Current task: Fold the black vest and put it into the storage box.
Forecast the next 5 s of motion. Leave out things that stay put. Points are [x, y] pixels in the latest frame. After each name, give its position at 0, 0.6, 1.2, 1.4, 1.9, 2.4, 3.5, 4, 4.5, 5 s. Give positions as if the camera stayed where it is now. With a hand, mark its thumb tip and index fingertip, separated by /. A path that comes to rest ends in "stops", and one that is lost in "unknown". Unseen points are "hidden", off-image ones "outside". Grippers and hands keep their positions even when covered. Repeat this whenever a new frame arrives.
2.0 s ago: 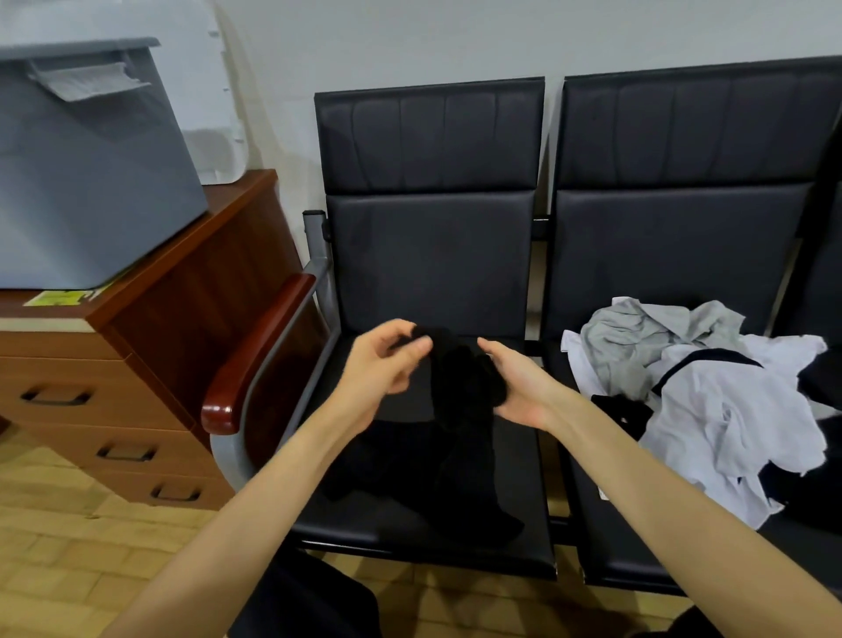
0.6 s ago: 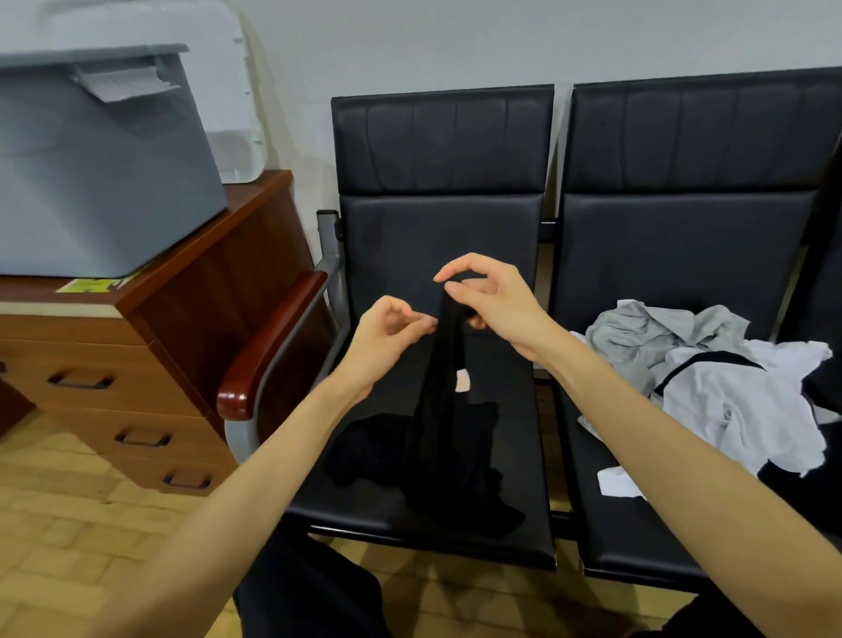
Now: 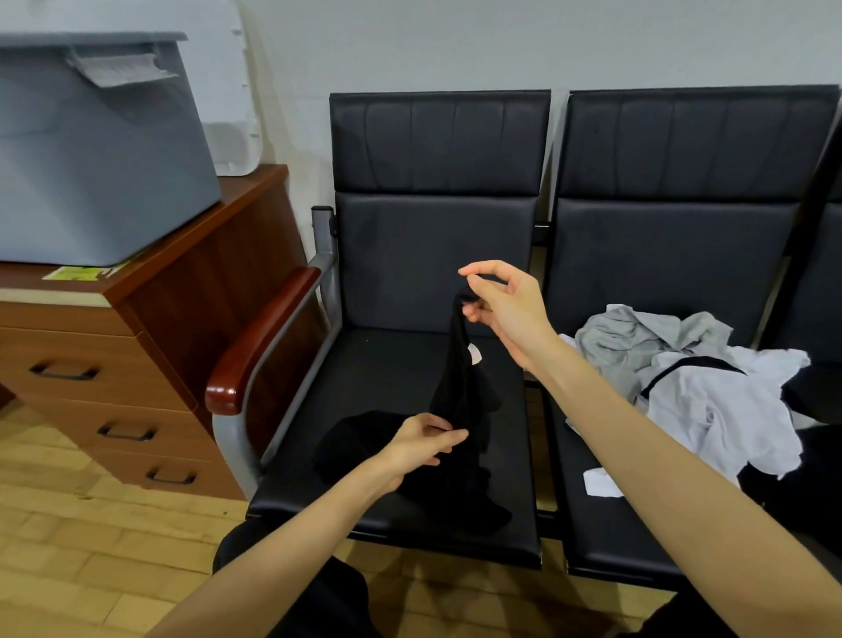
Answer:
black vest: [450, 434] [439, 429] [438, 433] [432, 414] [426, 348] [402, 296] [431, 380] [423, 399] [421, 417] [421, 449]
left hand: [466, 433]/[452, 428] [387, 387]/[399, 393] [376, 351]/[373, 331] [347, 307]/[339, 269] [306, 163]/[305, 154] outside [380, 247]/[367, 248] [389, 283]/[384, 284] [391, 309]/[388, 300] [353, 385]/[332, 388]
right hand: [471, 281]/[458, 275] [518, 281]/[512, 275] [546, 301]/[540, 288] [550, 300]/[544, 268] [568, 141]/[561, 137] outside [500, 253]/[506, 257] [483, 289]/[481, 289] [462, 324]/[469, 310] [477, 410]/[492, 410]

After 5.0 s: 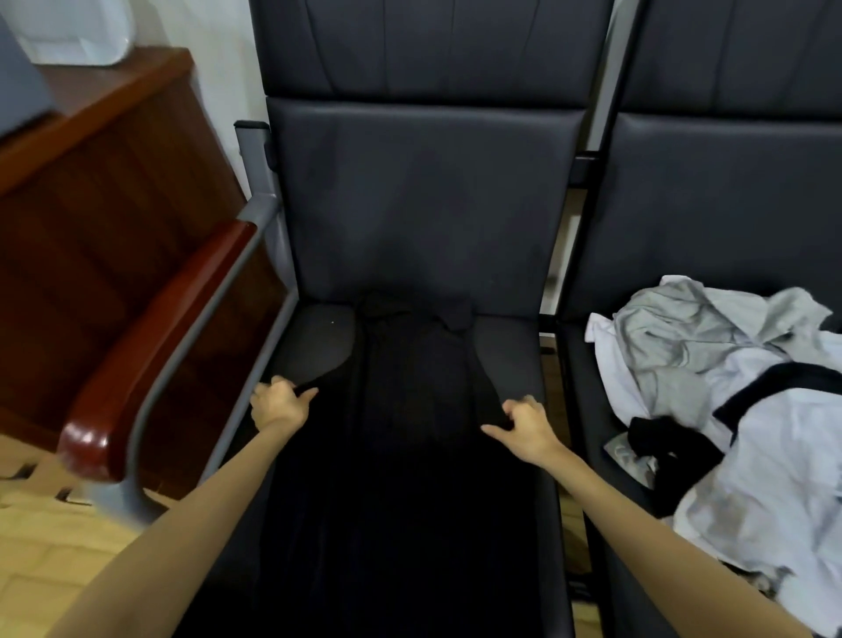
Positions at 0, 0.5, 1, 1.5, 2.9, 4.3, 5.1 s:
black vest: [408, 480] [401, 485] [400, 483] [399, 496] [402, 499] [396, 494] [394, 497]
left hand: [315, 389]/[287, 392] [271, 370]/[264, 369] [284, 356]/[272, 353] [262, 484]/[235, 486] [226, 530]/[227, 545] [213, 513]/[213, 538] [221, 523]/[206, 513]
right hand: [484, 427]/[503, 425] [524, 379]/[526, 371] [535, 368]/[542, 363] [526, 522]/[543, 521] [431, 568]/[439, 506] [386, 582]/[392, 518] [401, 584]/[394, 519]

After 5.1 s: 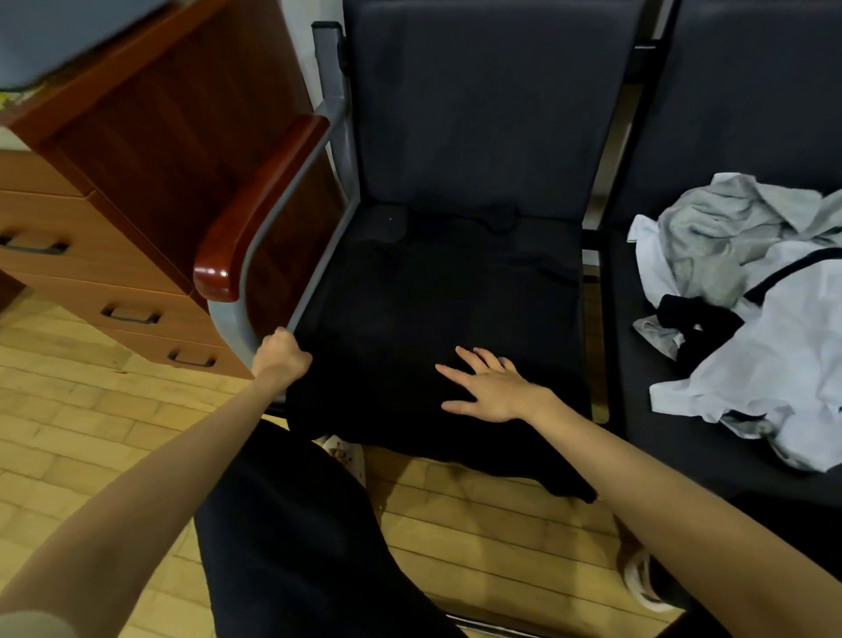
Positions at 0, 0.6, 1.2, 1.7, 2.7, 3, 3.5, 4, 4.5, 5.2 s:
black vest: [441, 349] [449, 362] [449, 337] [445, 330] [453, 294] [446, 318] [443, 366] [446, 355] [439, 357] [448, 335]
left hand: [303, 357]/[291, 351] [372, 245]/[368, 239] [374, 241]/[368, 231] [424, 222]/[426, 204] [424, 107]/[423, 109] [402, 167]/[403, 167] [389, 334]/[394, 327] [307, 414]/[288, 400] [311, 409]/[303, 424] [288, 333]/[284, 335]
right hand: [444, 402]/[440, 363] [546, 267]/[557, 257] [554, 259]/[565, 245] [510, 229]/[491, 209] [529, 113]/[530, 119] [512, 181]/[514, 183] [496, 352]/[493, 343] [612, 483]/[612, 467] [586, 468]/[583, 477] [631, 372]/[638, 367]

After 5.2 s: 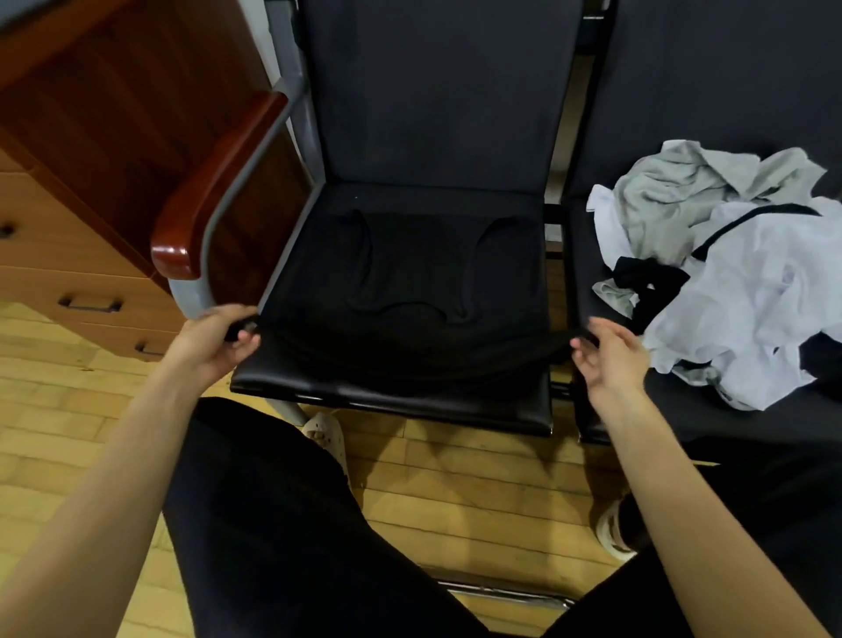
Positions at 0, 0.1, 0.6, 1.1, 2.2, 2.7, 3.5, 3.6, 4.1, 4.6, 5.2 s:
black vest: [414, 303] [414, 298] [415, 265] [425, 271] [422, 275] [437, 268] [419, 277] [416, 278] [415, 270] [414, 277] [423, 310]
left hand: [254, 307]/[250, 308] [263, 277]/[256, 267] [289, 204]/[286, 208] [318, 220]/[304, 214] [514, 282]/[513, 272] [535, 326]/[540, 320] [404, 312]/[399, 309] [395, 309]/[390, 307] [456, 323]/[449, 305] [435, 323]/[433, 320] [357, 301]/[367, 309]
right hand: [588, 327]/[593, 321] [578, 297]/[576, 291] [551, 238]/[550, 214] [536, 248]/[558, 220] [516, 222]/[534, 217] [547, 227]/[563, 222] [481, 247]/[478, 241] [475, 251]/[471, 245] [502, 288]/[476, 270] [506, 312]/[484, 286] [466, 254]/[468, 253]

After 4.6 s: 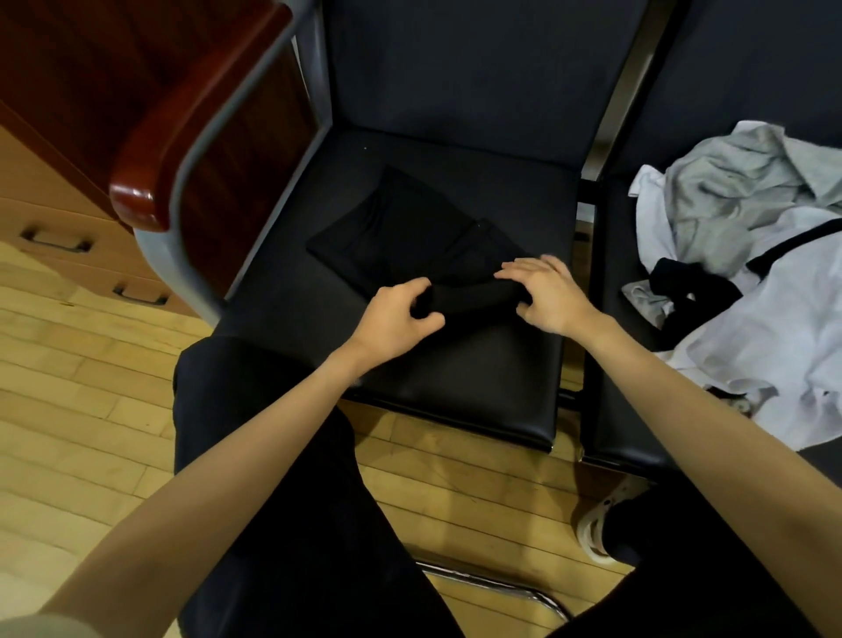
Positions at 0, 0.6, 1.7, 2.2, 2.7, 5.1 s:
black vest: [421, 253] [426, 292] [444, 329] [434, 292] [383, 223] outside
left hand: [439, 314]/[436, 311] [351, 279]/[361, 289] [372, 297]/[357, 298] [363, 248]/[360, 257] [293, 147]/[292, 163] outside
right hand: [520, 306]/[499, 272] [485, 236]/[487, 234] [491, 292]/[518, 292] [478, 248]/[496, 249] [436, 155]/[456, 177] outside

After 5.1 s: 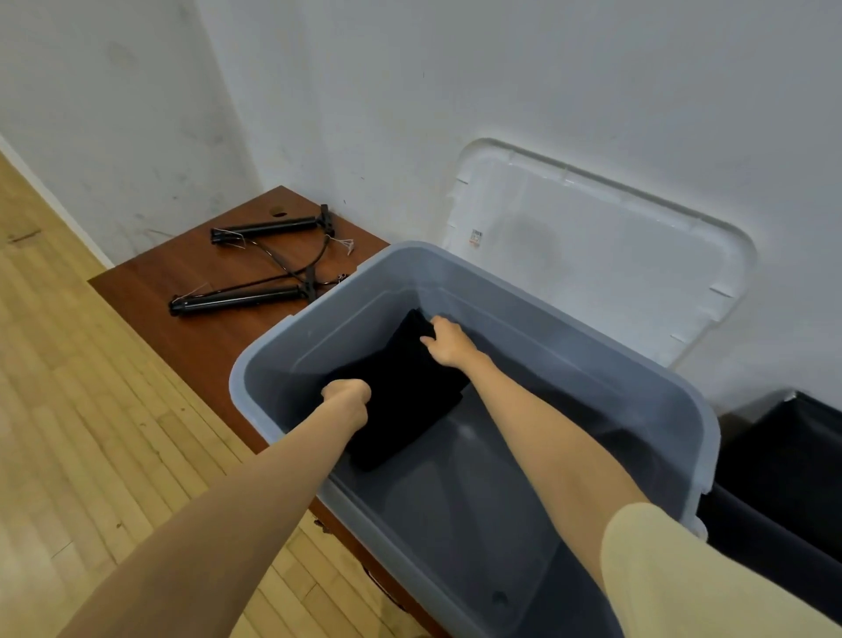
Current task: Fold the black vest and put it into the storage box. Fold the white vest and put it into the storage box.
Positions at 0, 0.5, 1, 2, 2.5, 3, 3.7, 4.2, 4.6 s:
black vest: [399, 391] [415, 414] [415, 414] hidden hidden hidden hidden hidden hidden
left hand: [336, 414]/[340, 411] [425, 370]/[403, 359] outside/[811, 584] outside outside outside outside outside outside
right hand: [423, 337]/[434, 329] [489, 357]/[493, 335] outside outside outside outside outside outside outside

